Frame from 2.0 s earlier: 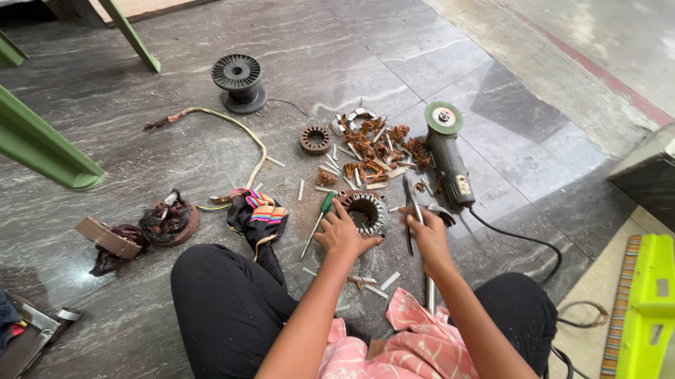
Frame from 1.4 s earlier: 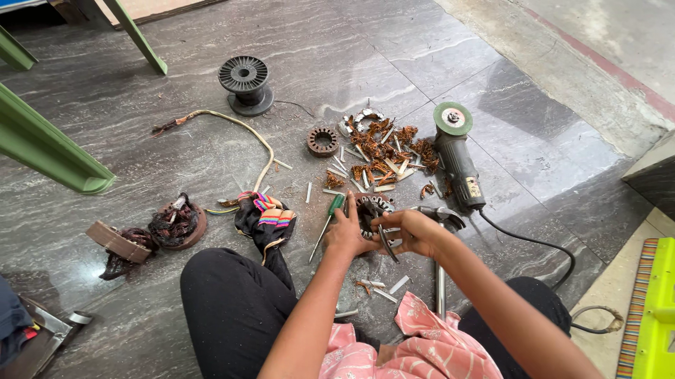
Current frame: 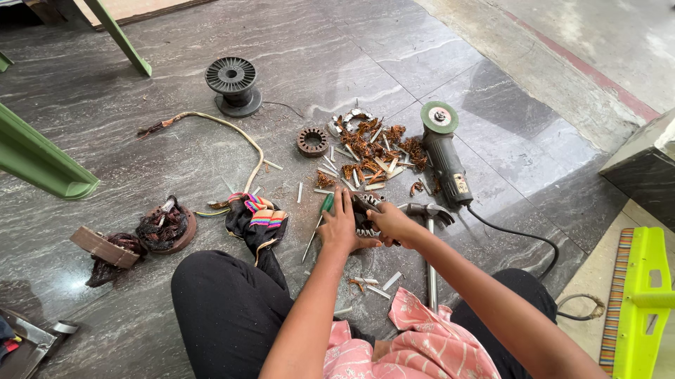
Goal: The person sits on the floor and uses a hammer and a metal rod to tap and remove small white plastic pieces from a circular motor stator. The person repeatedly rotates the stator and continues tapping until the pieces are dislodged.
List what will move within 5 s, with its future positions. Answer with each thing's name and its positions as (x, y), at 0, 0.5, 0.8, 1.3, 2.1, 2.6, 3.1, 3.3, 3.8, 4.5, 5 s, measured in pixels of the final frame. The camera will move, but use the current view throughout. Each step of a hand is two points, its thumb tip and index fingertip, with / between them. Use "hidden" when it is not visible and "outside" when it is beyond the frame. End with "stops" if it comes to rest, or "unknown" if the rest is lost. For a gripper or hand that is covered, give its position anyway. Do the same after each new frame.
metal pliers: (370, 210) (366, 212) (366, 216) (371, 234) (415, 274) (406, 210) (443, 229) (432, 208) (377, 252) (373, 225) (372, 221)
white plastic strip: hidden hidden hidden (357, 210) (398, 222) (401, 178) (398, 175) stops
left hand: (377, 248)/(342, 187) (369, 239)/(338, 185) (370, 242)/(338, 186) (369, 249)/(336, 187) (372, 242)/(337, 182) (374, 244)/(334, 189) (374, 247)/(331, 194) stops
right hand: (367, 211)/(371, 222) (368, 226)/(379, 225) (369, 230)/(380, 229) (370, 247)/(383, 250) (410, 296)/(415, 298) (404, 213)/(407, 222) (434, 252)/(426, 256) (420, 221)/(411, 220) (383, 235)/(367, 241) (374, 210)/(361, 225) (375, 205)/(362, 221)

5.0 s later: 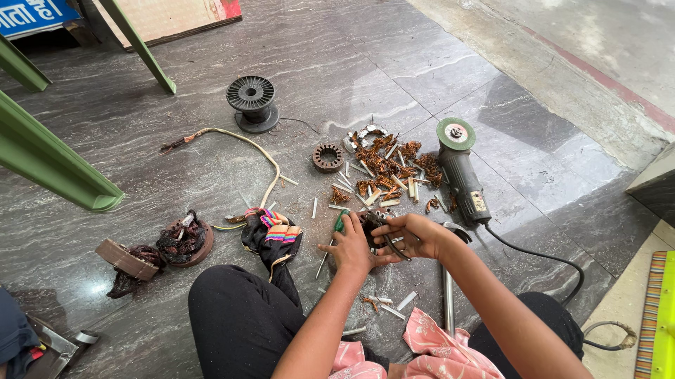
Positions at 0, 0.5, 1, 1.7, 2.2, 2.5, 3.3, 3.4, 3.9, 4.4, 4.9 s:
metal pliers: (386, 236) (379, 228) (377, 226) (389, 239) (391, 250) (387, 288) (422, 230) (416, 248) (390, 262) (390, 242) (388, 239)
white plastic strip: hidden hidden hidden (377, 226) (377, 227) (352, 246) (421, 166) hidden hidden hidden hidden
right hand: (390, 219)/(376, 235) (380, 227)/(382, 240) (373, 235)/(379, 244) (392, 259)/(405, 255) (389, 267)/(405, 266) (392, 306)/(404, 304) (421, 245)/(411, 236) (417, 252)/(408, 251) (399, 252)/(382, 259) (398, 231)/(389, 237) (395, 227)/(385, 234)

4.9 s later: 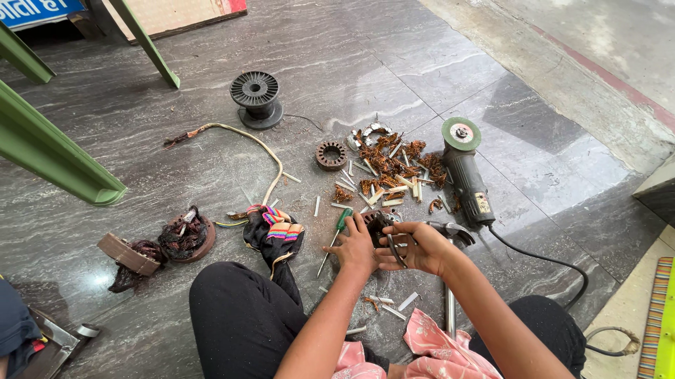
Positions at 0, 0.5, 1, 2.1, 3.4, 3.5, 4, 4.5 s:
metal pliers: (390, 238) (391, 232) (385, 226) (395, 249) (405, 239) (396, 241) (386, 234) (396, 219)
white plastic strip: hidden hidden hidden (381, 224) (403, 180) stops
left hand: (376, 259)/(352, 211) (397, 262)/(351, 210) (396, 259)/(370, 205) (395, 262)/(373, 204) (388, 262)/(354, 206) (386, 263)/(354, 206) stops
right hand: (397, 226)/(387, 233) (398, 222)/(387, 228) (385, 230)/(388, 235) (391, 264)/(393, 258) (406, 250)/(398, 242) (402, 244)/(391, 238) (390, 226)/(379, 232) (395, 215)/(392, 224)

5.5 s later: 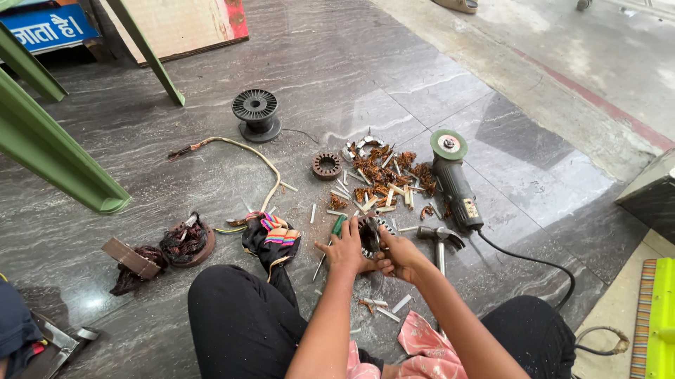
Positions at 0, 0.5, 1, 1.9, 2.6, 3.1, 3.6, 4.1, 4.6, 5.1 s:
metal pliers: (379, 236) (390, 241) (387, 243) (388, 240) (447, 219) (404, 253) (384, 249) (383, 244) (395, 230) (379, 231)
white plastic strip: hidden hidden hidden hidden (448, 170) (441, 206) stops
left hand: (379, 268)/(351, 216) (380, 281)/(364, 219) (386, 280)/(369, 219) (383, 279)/(370, 219) (386, 270)/(351, 214) (381, 270)/(348, 216) (383, 272)/(350, 218) (383, 275)/(351, 220) (385, 274)/(350, 218) (384, 271)/(364, 213)
right hand: (383, 226)/(383, 246) (385, 238)/(389, 254) (388, 238)/(390, 256) (391, 244)/(393, 263) (438, 240)/(429, 249) (403, 252)/(392, 248) (382, 237)/(373, 241) (383, 239)/(373, 245) (388, 217)/(382, 236) (377, 233)/(380, 248)

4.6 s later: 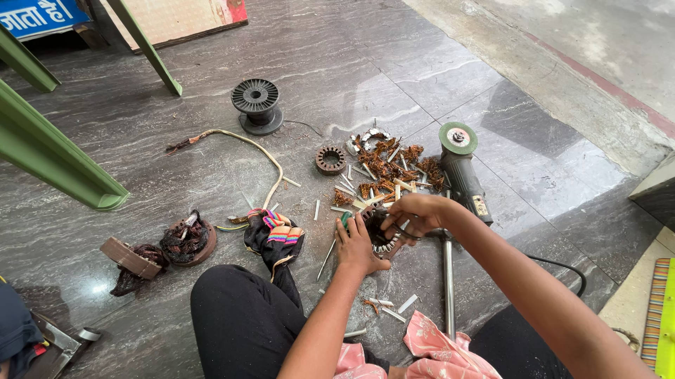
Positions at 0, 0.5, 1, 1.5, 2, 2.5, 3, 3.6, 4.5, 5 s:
metal pliers: (399, 224) (383, 225) (383, 229) (394, 247) (416, 278) (422, 208) (393, 244) (390, 235) (383, 226) (391, 228)
white plastic strip: hidden hidden hidden (378, 222) (392, 231) (409, 156) hidden hidden hidden hidden
left hand: (388, 268)/(353, 211) (387, 265)/(367, 206) (385, 254)/(367, 202) (391, 266)/(369, 204) (387, 256)/(368, 200) (388, 260)/(363, 202) (391, 259)/(365, 204) (389, 263)/(366, 206) (380, 248)/(367, 202) (389, 267)/(372, 203)
right hand: (392, 211)/(385, 230) (380, 227)/(383, 242) (381, 244)/(393, 252) (393, 261)/(397, 272) (409, 300)/(406, 304) (414, 215)/(409, 204) (396, 235)/(383, 237) (395, 223)/(379, 233) (385, 231)/(384, 235) (391, 243)/(397, 248)

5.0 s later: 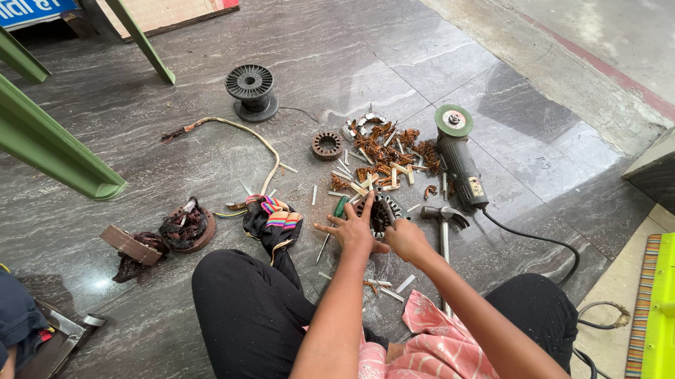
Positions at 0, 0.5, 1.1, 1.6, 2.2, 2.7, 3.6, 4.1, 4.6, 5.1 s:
metal pliers: (389, 215) (387, 214) (387, 223) (393, 273) (390, 237) (407, 217) (402, 208) (406, 215) (440, 201) (410, 226)
left hand: (387, 253)/(370, 190) (382, 255)/(368, 190) (380, 255)/(367, 191) (383, 247)/(370, 188) (388, 248)/(364, 194) (394, 254)/(368, 196) (394, 250)/(364, 197) (391, 253)/(369, 194) (382, 251)/(368, 190) (396, 243)/(353, 196)
right hand: (389, 229)/(395, 234) (387, 229)/(392, 237) (386, 239)/(392, 244) (405, 293)/(411, 286) (395, 226)/(385, 231) (405, 203)/(394, 216) (411, 222)/(419, 210) (412, 233)/(421, 222) (441, 220)/(448, 217) (407, 228)/(397, 229)

